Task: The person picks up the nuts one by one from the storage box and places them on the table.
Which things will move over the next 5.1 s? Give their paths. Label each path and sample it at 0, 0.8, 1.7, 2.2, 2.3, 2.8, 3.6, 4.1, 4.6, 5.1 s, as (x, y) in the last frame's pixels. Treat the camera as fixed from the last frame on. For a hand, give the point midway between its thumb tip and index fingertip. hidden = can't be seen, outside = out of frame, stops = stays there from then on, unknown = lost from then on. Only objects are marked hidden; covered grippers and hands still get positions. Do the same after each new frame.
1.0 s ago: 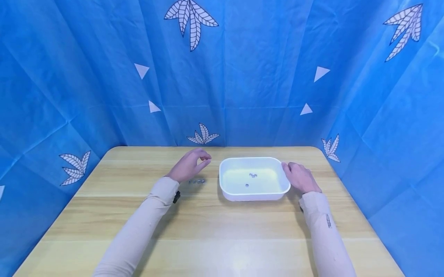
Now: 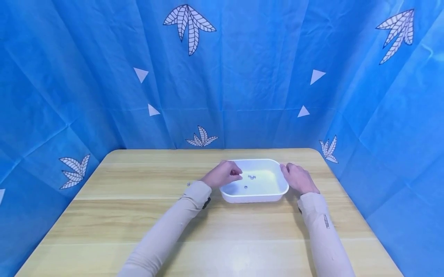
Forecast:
small metal nut: (246, 187) (246, 187) hidden hidden hidden hidden hidden hidden hidden (253, 180)
left hand: (239, 177) (243, 187) (248, 191) (247, 190) (246, 190) (243, 190) (243, 189) (246, 186) (244, 187) (251, 181)

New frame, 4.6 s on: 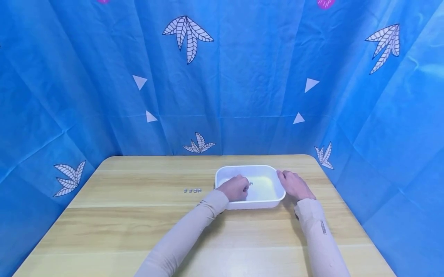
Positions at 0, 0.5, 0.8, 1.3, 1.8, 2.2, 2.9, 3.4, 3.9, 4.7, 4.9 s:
small metal nut: hidden (250, 185) (251, 184) (247, 180) (238, 176) (230, 174) (208, 174) (196, 182) (188, 189) (184, 194) (184, 194)
left hand: (241, 192) (248, 187) (249, 184) (245, 181) (235, 176) (227, 174) (205, 175) (192, 182) (185, 192) (181, 196) (181, 196)

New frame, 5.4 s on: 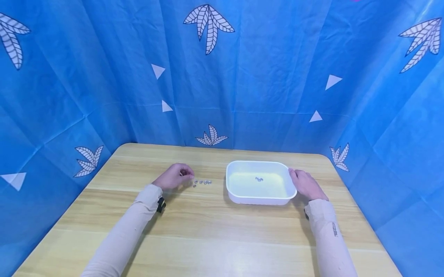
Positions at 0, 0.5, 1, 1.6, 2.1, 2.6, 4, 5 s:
left hand: (190, 178) (204, 166) (230, 164) (248, 175) (251, 177) (253, 179) (257, 185) (250, 188)

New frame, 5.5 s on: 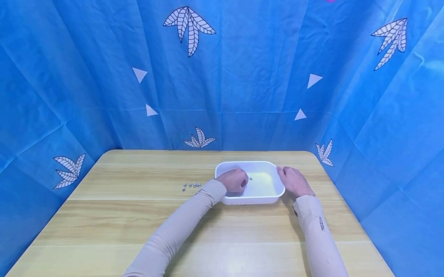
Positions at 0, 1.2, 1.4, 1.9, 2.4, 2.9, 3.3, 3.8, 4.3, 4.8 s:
small metal nut: hidden hidden hidden hidden (249, 182) (249, 180) (246, 176) (238, 174) (227, 170) (214, 170)
left hand: (239, 189) (241, 190) (240, 190) (241, 190) (246, 184) (247, 181) (244, 178) (236, 175) (224, 172) (211, 172)

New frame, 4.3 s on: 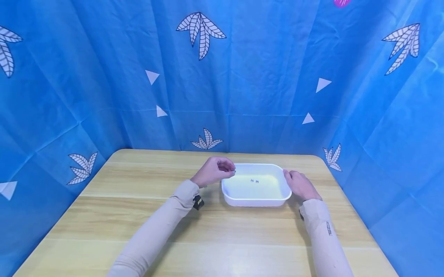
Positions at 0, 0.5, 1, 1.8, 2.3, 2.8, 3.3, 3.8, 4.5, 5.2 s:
small metal nut: (234, 172) (222, 171) (208, 176) (192, 186) (194, 187) stops
left hand: (231, 173) (219, 173) (204, 177) (189, 187) (190, 190) (191, 191) (190, 189) (194, 176) (208, 167) (230, 168)

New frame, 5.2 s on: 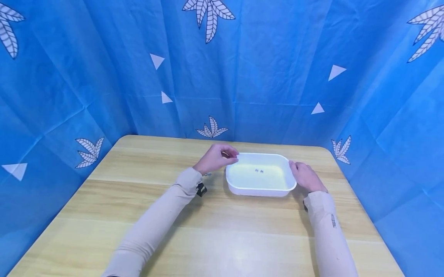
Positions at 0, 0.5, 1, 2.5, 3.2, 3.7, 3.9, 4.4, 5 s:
left hand: (235, 158) (246, 167) (255, 172) (254, 176) (256, 181) (254, 182) (253, 182) (255, 184) (259, 179)

